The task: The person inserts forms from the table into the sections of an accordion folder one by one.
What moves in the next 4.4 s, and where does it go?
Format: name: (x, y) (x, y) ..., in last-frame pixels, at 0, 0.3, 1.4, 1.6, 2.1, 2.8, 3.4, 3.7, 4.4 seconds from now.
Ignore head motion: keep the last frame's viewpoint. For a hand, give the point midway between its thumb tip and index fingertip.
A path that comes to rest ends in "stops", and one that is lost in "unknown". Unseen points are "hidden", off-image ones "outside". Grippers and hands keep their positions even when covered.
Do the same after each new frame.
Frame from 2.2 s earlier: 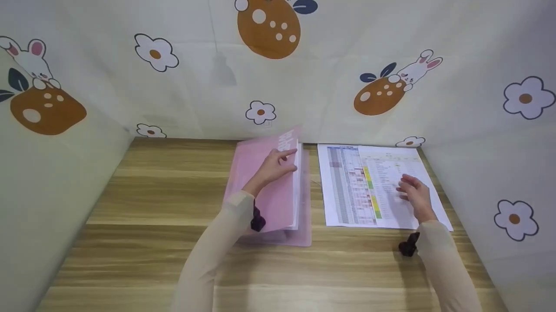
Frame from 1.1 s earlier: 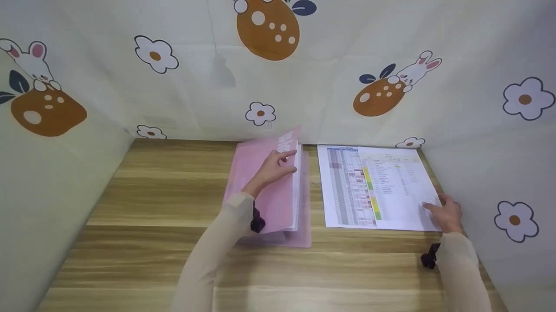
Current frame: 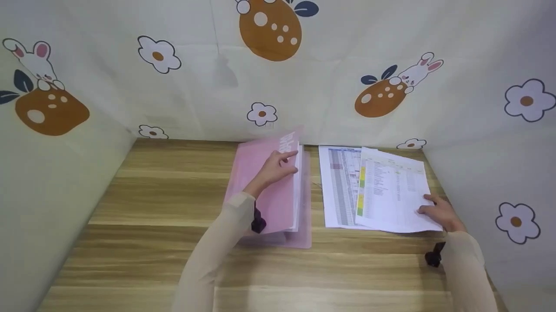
form with yellow and green stripe: (395, 190) (395, 190) (381, 177) (374, 179) (360, 177) (353, 176) (357, 175) stops
right hand: (419, 204) (423, 201) (410, 189) (403, 190) (389, 192) (381, 195) stops

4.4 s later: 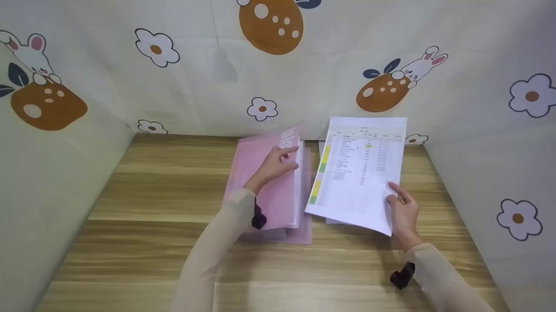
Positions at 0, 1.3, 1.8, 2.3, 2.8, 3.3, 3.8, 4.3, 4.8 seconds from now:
form with yellow and green stripe: (360, 172) (355, 180) (358, 182) (359, 183) (352, 187) (357, 188) (346, 188) (330, 190) (317, 186)
right hand: (386, 193) (377, 202) (379, 205) (380, 205) (375, 209) (379, 211) (369, 210) (356, 208) (347, 201)

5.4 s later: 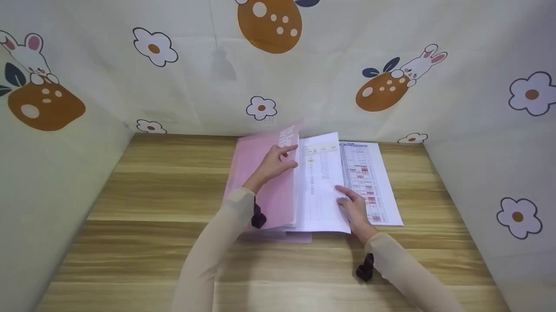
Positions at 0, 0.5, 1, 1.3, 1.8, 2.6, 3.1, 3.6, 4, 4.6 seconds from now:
form with yellow and green stripe: (314, 184) (313, 185) (308, 186) (306, 186) (305, 187) (302, 187) (300, 188) (297, 188) hidden hidden
right hand: (334, 196) (320, 198) (310, 197) (305, 196) (308, 193) (304, 199) (301, 201) stops

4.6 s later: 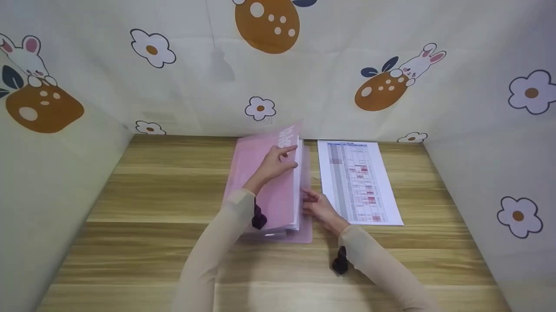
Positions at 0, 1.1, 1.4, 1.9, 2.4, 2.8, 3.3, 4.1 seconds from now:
right hand: (298, 201) (340, 179) (353, 175) (375, 176) (387, 179) (386, 184) (383, 188) (381, 185)

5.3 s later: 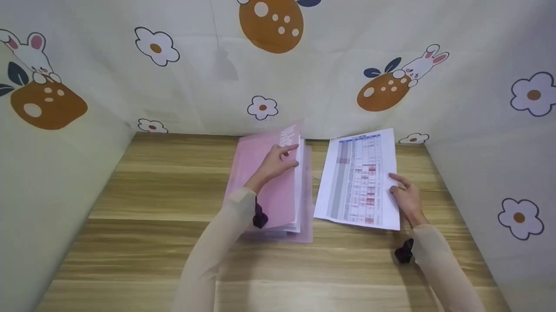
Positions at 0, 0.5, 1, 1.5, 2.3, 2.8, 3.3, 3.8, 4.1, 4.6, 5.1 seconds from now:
form with grey columns and red marks: (359, 179) (362, 181) (359, 186) (357, 186) (348, 187) (337, 189) (326, 190) (318, 191) (316, 189) stops
right hand: (387, 184) (393, 188) (389, 195) (386, 196) (371, 200) (359, 201) (349, 201) (342, 199) (338, 194) (330, 191) (320, 189)

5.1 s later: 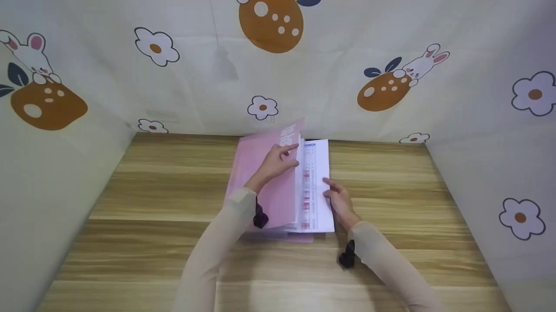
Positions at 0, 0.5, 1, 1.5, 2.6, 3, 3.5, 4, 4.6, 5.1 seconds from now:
form with grey columns and red marks: (314, 185) (310, 187) (307, 188) (307, 188) (301, 187) (301, 188) hidden hidden hidden hidden
left hand: (295, 156) (295, 156) (295, 157) (295, 156) (295, 156) (295, 156) (296, 156) (295, 157) (298, 160) (303, 169)
right hand: (320, 189) (312, 188) (309, 186) (309, 188) (303, 185) (303, 186) (303, 187) (303, 185) (327, 175) (341, 170)

